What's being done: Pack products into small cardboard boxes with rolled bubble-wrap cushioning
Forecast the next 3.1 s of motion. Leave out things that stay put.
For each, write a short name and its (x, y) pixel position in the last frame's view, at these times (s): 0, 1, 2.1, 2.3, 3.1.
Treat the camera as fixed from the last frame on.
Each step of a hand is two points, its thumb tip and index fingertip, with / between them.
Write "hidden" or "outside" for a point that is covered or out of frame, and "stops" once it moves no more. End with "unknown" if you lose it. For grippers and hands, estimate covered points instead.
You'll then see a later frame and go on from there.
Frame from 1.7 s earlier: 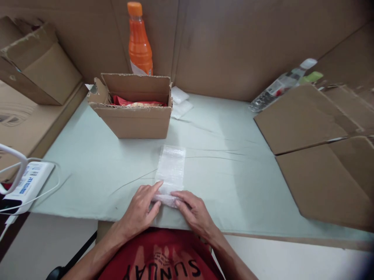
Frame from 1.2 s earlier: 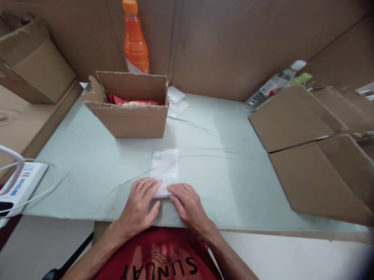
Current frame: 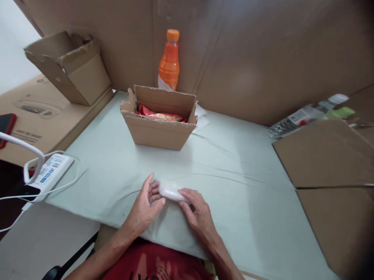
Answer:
small cardboard box with red snack packets: (161, 121) (168, 138) (169, 170) (169, 170) (298, 161)
bubble wrap piece: (171, 191) (241, 186) (177, 182) (177, 186) hidden
left hand: (161, 196)/(154, 173) (151, 151)/(162, 153) (127, 185)/(124, 173) (127, 188)/(119, 169) (254, 171)/(243, 143)
right hand: (181, 200)/(176, 193) (235, 187)/(238, 181) (197, 176)/(198, 178) (229, 210)/(227, 192) (278, 199)/(286, 187)

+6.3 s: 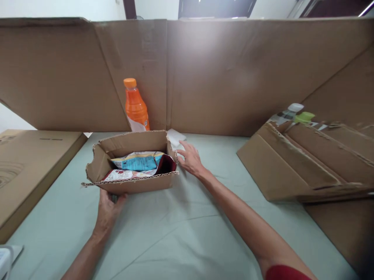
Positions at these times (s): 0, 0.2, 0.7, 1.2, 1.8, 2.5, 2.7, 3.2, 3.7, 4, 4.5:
bubble wrap sheet: (176, 138) (177, 136) (228, 186) (183, 247) (183, 247) (191, 268) outside (191, 247) (189, 271) (186, 276) (185, 272)
bubble wrap sheet: (179, 159) (179, 159) (179, 159) (179, 159) (196, 171) (178, 255) (188, 264) outside outside outside outside
right hand: (177, 157)/(174, 153) (180, 140)/(178, 134) (235, 194)/(235, 179) (195, 213)/(188, 201) (225, 194)/(221, 195) (207, 267)/(208, 258) outside outside outside/(210, 262) outside/(187, 261) outside/(182, 259)

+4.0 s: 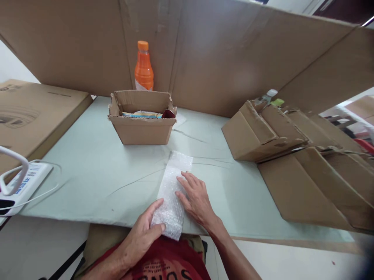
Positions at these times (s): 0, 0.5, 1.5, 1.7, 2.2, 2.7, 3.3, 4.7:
bubble wrap sheet: (175, 187) (174, 187) (177, 178) (176, 178) (177, 179) (180, 181) (182, 174) (177, 193)
bubble wrap sheet: (172, 202) (171, 200) (177, 184) (176, 183) (177, 184) (179, 186) (183, 178) (177, 192)
left hand: (167, 222)/(164, 200) (145, 215)/(162, 198) (170, 185)/(166, 189) (169, 184)/(165, 188) (169, 184)/(175, 174) (170, 193)/(177, 185) (173, 185)/(179, 174) (173, 196)/(172, 172)
right hand: (179, 191)/(177, 179) (174, 191)/(173, 181) (180, 209)/(177, 211) (184, 211)/(180, 211) (182, 214)/(178, 211) (184, 207)/(181, 210) (186, 202)/(182, 195) (181, 197)/(177, 182)

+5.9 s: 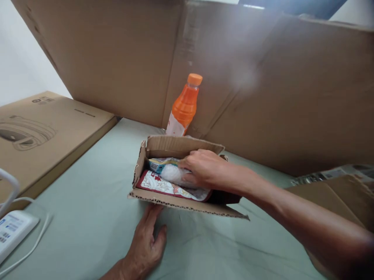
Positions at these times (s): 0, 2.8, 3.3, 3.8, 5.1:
small cardboard box with blue and white snack packets: (181, 177) outside stops
bubble wrap sheet: (177, 175) outside stops
bubble wrap sheet: (177, 175) outside stops
left hand: (160, 227)/(164, 205) outside (154, 213)/(161, 204) stops
right hand: (184, 173)/(184, 174) outside outside (193, 180)/(191, 171) (202, 169)/(202, 159)

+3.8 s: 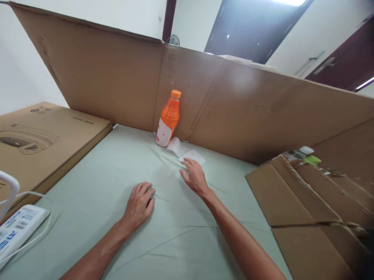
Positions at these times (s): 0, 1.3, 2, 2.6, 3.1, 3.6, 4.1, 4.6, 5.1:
small cardboard box with blue and white snack packets: (327, 257) (327, 257) (327, 257) (327, 257) outside outside outside (191, 279) (197, 271)
bubble wrap sheet: (193, 158) (193, 162) (179, 146) (182, 152) stops
left hand: (150, 197)/(156, 192) (150, 198)/(155, 193) (150, 197)/(155, 192) (150, 201)/(150, 192) (146, 204)/(147, 194) outside/(128, 278) outside/(151, 278) outside/(140, 275) outside
right hand: (181, 171)/(179, 164) (188, 163)/(188, 155) (171, 153)/(175, 146) (219, 227)/(219, 214) outside unknown

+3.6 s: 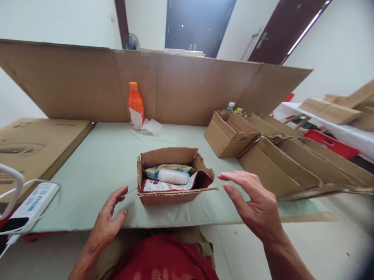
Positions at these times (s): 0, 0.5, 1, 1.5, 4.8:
small cardboard box with blue and white snack packets: (172, 177) (173, 178) (163, 182) (166, 178) (255, 172)
left hand: (125, 205)/(126, 188) (147, 208)/(142, 190) (146, 211)/(138, 198) (143, 207)/(137, 199) (232, 183)/(232, 167)
right hand: (224, 185)/(218, 178) (190, 201)/(192, 195) (192, 207)/(195, 190) (186, 201)/(187, 197) (269, 204)/(269, 199)

